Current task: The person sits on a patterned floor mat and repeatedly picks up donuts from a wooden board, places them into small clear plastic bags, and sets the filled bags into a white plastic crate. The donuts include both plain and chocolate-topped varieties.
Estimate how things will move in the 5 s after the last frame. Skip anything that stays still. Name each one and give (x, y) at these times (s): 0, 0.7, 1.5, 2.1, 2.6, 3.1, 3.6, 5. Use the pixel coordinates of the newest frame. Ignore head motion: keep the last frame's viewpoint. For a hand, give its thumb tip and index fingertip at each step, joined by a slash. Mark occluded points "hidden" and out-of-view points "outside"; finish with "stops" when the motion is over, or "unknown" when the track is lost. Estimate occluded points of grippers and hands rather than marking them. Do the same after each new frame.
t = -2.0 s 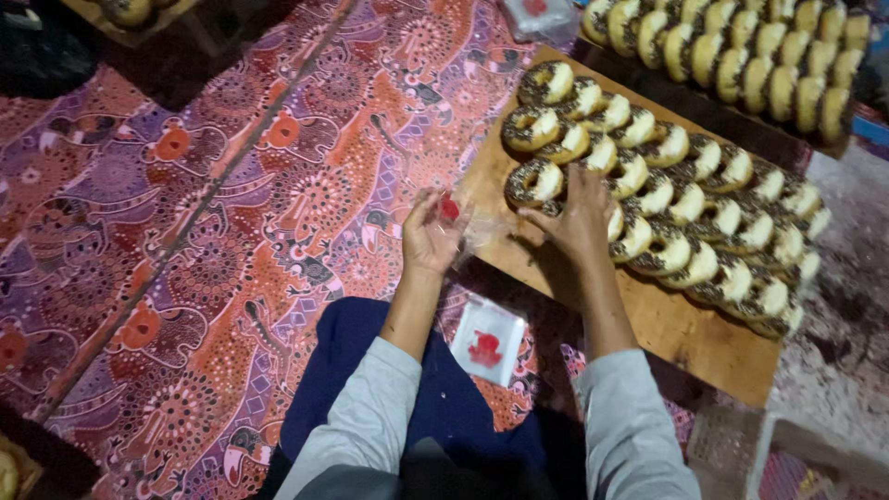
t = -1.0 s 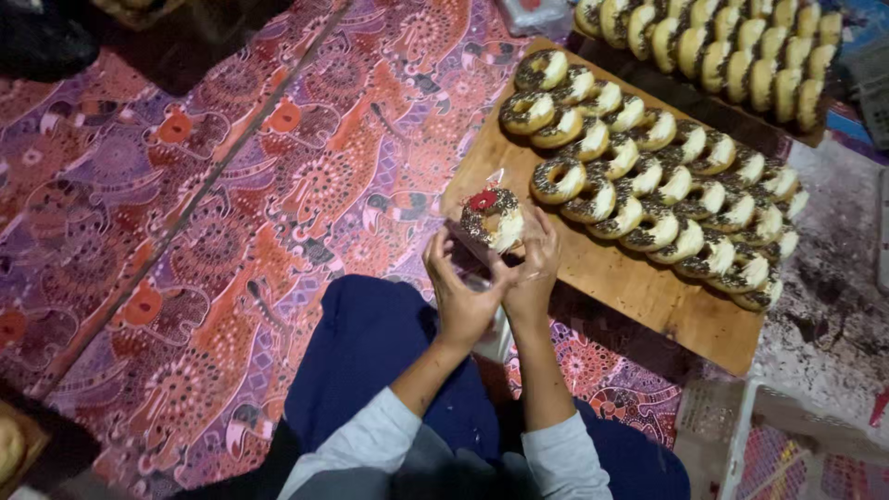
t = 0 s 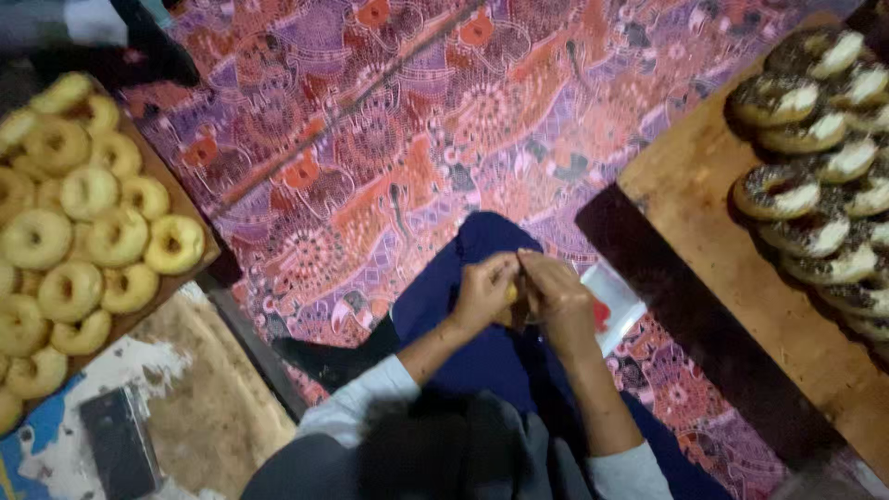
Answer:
chocolate-sprinkle and cream donut: (514, 294) (539, 325) (538, 301) (615, 339) (626, 347) (666, 377) (674, 377) (674, 377)
clear plastic bag with red logo: (514, 290) (540, 323) (537, 299) (608, 340) (618, 347) (659, 376) (668, 381) (668, 381)
clear plastic bag with red logo: hidden hidden hidden hidden hidden (638, 330) (638, 330) (656, 205)
left hand: (517, 264)/(521, 259) (540, 266)/(545, 265) (512, 293)/(501, 306) (545, 288)/(533, 304) (590, 339)/(592, 340) (607, 306)/(621, 292) (586, 254)/(588, 246) (654, 185)/(655, 173)
right hand: (527, 277)/(527, 255) (553, 323)/(565, 289) (554, 315)/(553, 311) (622, 338)/(619, 328) (627, 344)/(637, 337) (665, 379)/(686, 386) (640, 311)/(642, 307) (741, 245)/(841, 210)

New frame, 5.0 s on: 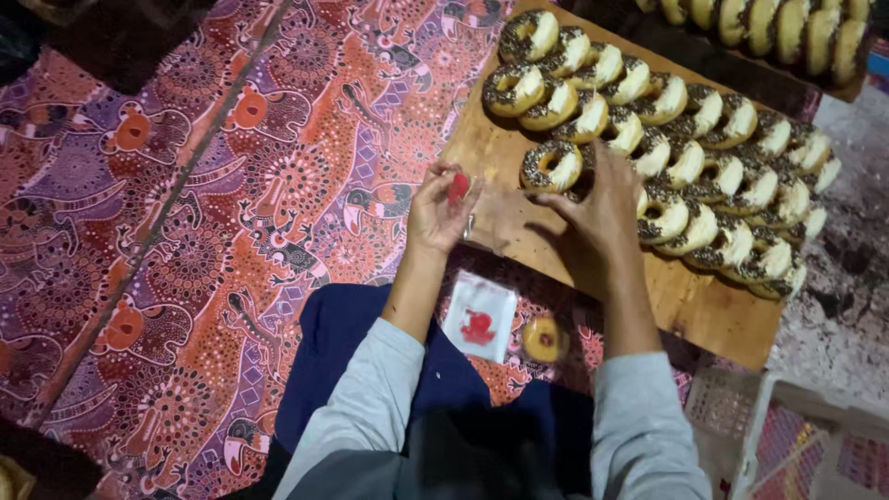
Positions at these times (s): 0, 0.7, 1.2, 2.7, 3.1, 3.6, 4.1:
chocolate-sprinkle and cream donut: (551, 167) (499, 236) (481, 246) (380, 371) (391, 346) (552, 344) (562, 343)
clear plastic bag with red logo: (461, 199) (484, 220) (481, 244) (381, 364) (391, 344) (551, 343) (562, 344)
left hand: (451, 182)/(446, 171) (416, 195)/(454, 182) (509, 335)/(513, 317) (342, 347)/(350, 350) (363, 363)/(357, 375) (478, 315)/(480, 301) (470, 288)/(464, 250)
right hand: (538, 207)/(593, 142) (490, 263)/(534, 211) (488, 275)/(515, 229) (408, 335)/(397, 343) (423, 356)/(421, 358) (566, 336)/(587, 323) (510, 319)/(516, 298)

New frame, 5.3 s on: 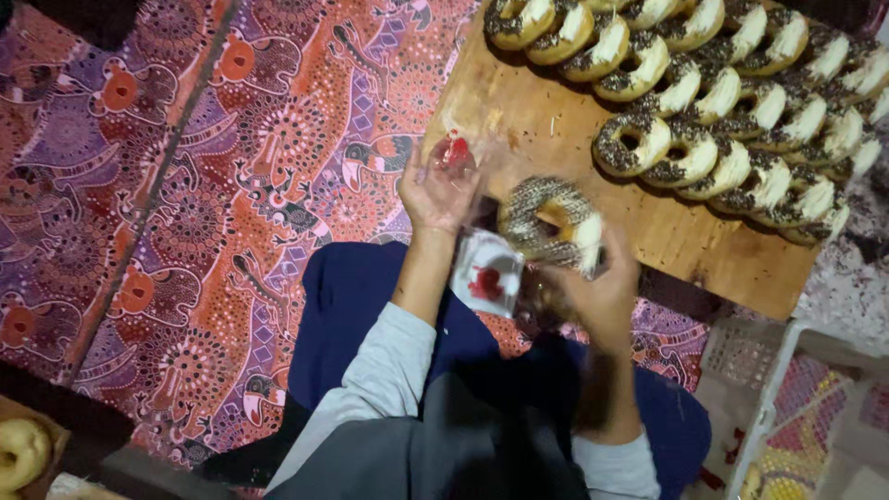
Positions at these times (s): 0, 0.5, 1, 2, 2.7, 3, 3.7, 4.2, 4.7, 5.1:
chocolate-sprinkle and cream donut: (550, 224) (497, 194) (375, 332) (370, 338) (357, 341) (351, 331) (540, 310) (575, 303) (866, 468) hidden
clear plastic bag with red logo: (456, 160) (493, 183) (389, 319) (386, 324) (368, 328) (364, 321) (535, 306) (565, 299) (856, 464) hidden
left hand: (412, 145)/(444, 142) (496, 250)/(477, 226) (357, 304)/(368, 298) (346, 322)/(355, 311) (334, 304)/(348, 303) (320, 330)/(327, 345) (492, 315)/(490, 307) (568, 294)/(542, 274) (634, 338)/(633, 305) (487, 264)/(488, 252)
right hand: (541, 246)/(578, 195) (498, 231)/(540, 186) (418, 302)/(414, 293) (413, 294)/(412, 288) (389, 301)/(380, 301) (388, 307)/(400, 324) (558, 297)/(544, 293) (599, 284)/(595, 281) (848, 476)/(867, 456) (777, 451)/(795, 436)

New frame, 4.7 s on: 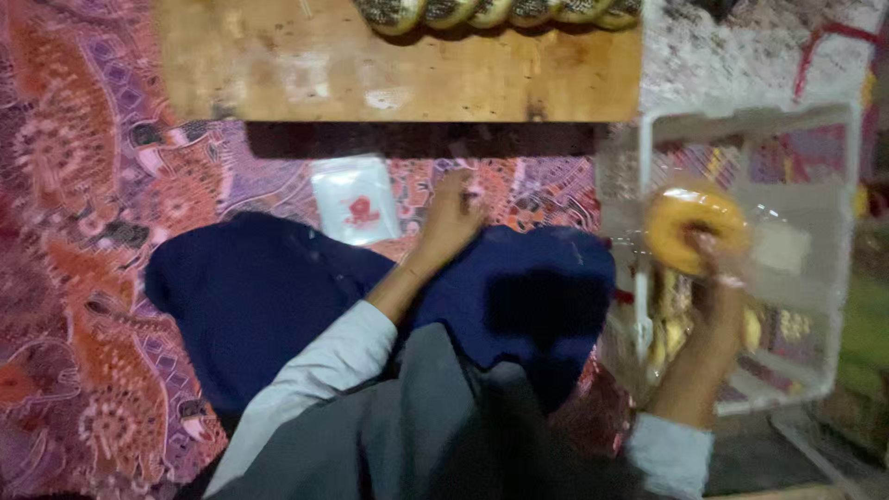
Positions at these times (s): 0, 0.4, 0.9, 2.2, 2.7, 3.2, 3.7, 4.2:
chocolate-sprinkle and cream donut: (392, 10) (392, 10) (392, 10) (392, 10) (334, 130) (271, 103) (227, 245) (208, 319)
clear plastic bag with red logo: hidden (358, 202) (352, 204) (251, 98) (215, 81) (243, 107) (212, 254) (190, 316)
left hand: (483, 203)/(469, 171) (338, 194)/(331, 181) (350, 196)/(342, 184) (215, 91)/(214, 60) (170, 94)/(199, 73) (291, 166)/(198, 155) (191, 276)/(191, 269) (181, 299)/(183, 287)
right hand: (690, 241)/(707, 216) (646, 247)/(659, 226) (387, 172)/(408, 137) (390, 47)/outside (316, 164)/(329, 90) (279, 145)/(283, 78) (241, 259)/(241, 225) (166, 300)/(126, 287)

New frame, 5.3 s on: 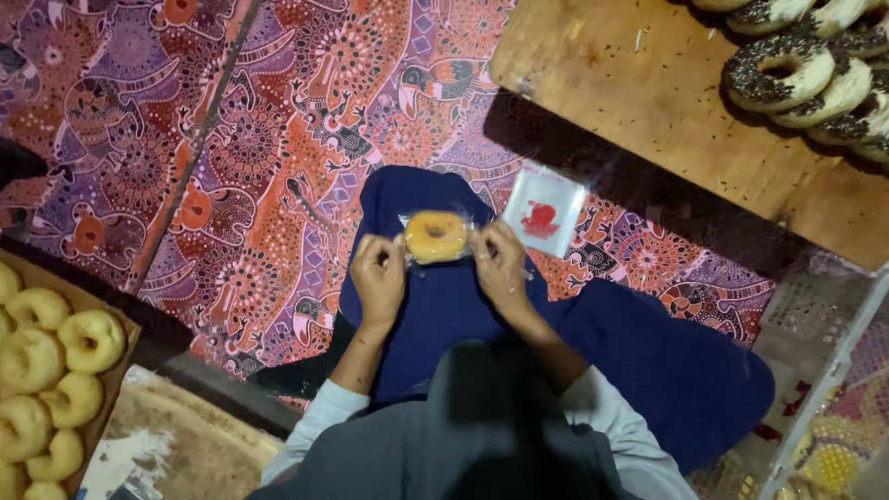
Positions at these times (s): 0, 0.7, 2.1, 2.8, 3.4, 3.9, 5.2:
chocolate-sprinkle and cream donut: (436, 236) (603, 235) stops
clear plastic bag with red logo: (436, 236) (603, 236) stops
clear plastic bag with red logo: hidden (551, 211) (533, 187) (546, 208) (540, 193) (541, 186) (634, 159)
left hand: (402, 234)/(397, 253) (546, 194)/(550, 186) (498, 140)/(496, 140) (533, 186)/(540, 176) (519, 171)/(523, 142) (510, 159)/(513, 149) (545, 211)/(545, 192)
right hand: (474, 232)/(483, 246) (620, 203)/(640, 196) (579, 196)/(588, 177) (646, 194)/(658, 198) (556, 199)/(566, 205) (577, 195)/(599, 166) (616, 190)/(642, 152)

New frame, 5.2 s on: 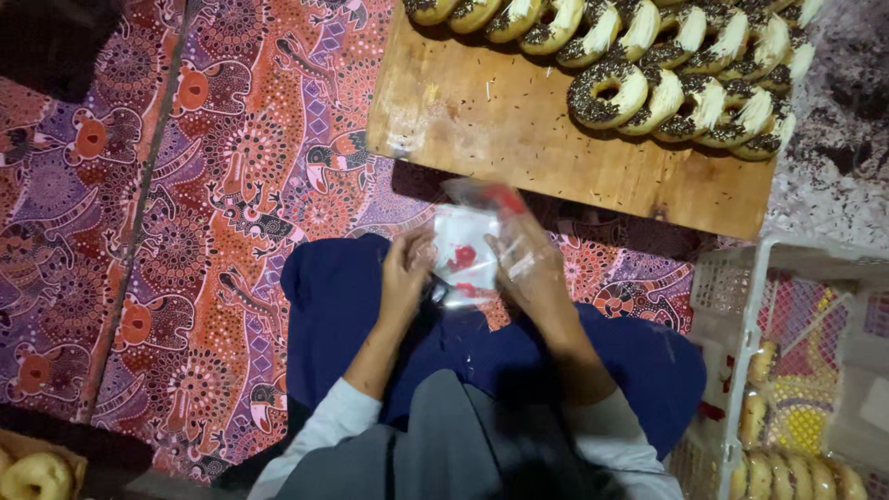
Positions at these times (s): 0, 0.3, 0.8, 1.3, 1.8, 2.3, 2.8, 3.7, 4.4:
chocolate-sprinkle and cream donut: (608, 96) (608, 96) (608, 96) (484, 189) (483, 181) (362, 304) (334, 357) (366, 336) (361, 337)
clear plastic bag with red logo: (497, 206) (486, 204) (470, 157) (474, 173) (484, 172) (374, 300) (346, 345) (377, 324) (355, 329)
clear plastic bag with red logo: (465, 285) (468, 288) (472, 293) (472, 293) (472, 293) (472, 293) (472, 293) (447, 298) (449, 303)
left hand: (445, 263)/(442, 246) (457, 187)/(473, 173) (426, 141)/(445, 135) (408, 154)/(442, 133) (498, 248)/(470, 224) (346, 301)/(351, 290) (332, 308)/(342, 301) (352, 322)/(358, 313) (300, 321)/(294, 314)
right hand: (489, 235)/(498, 200) (465, 225)/(457, 188) (599, 140)/(633, 73) (483, 228)/(523, 168) (493, 218)/(519, 159) (393, 307)/(402, 285) (336, 327)/(306, 307) (413, 269)/(408, 238) (387, 322)/(374, 305)

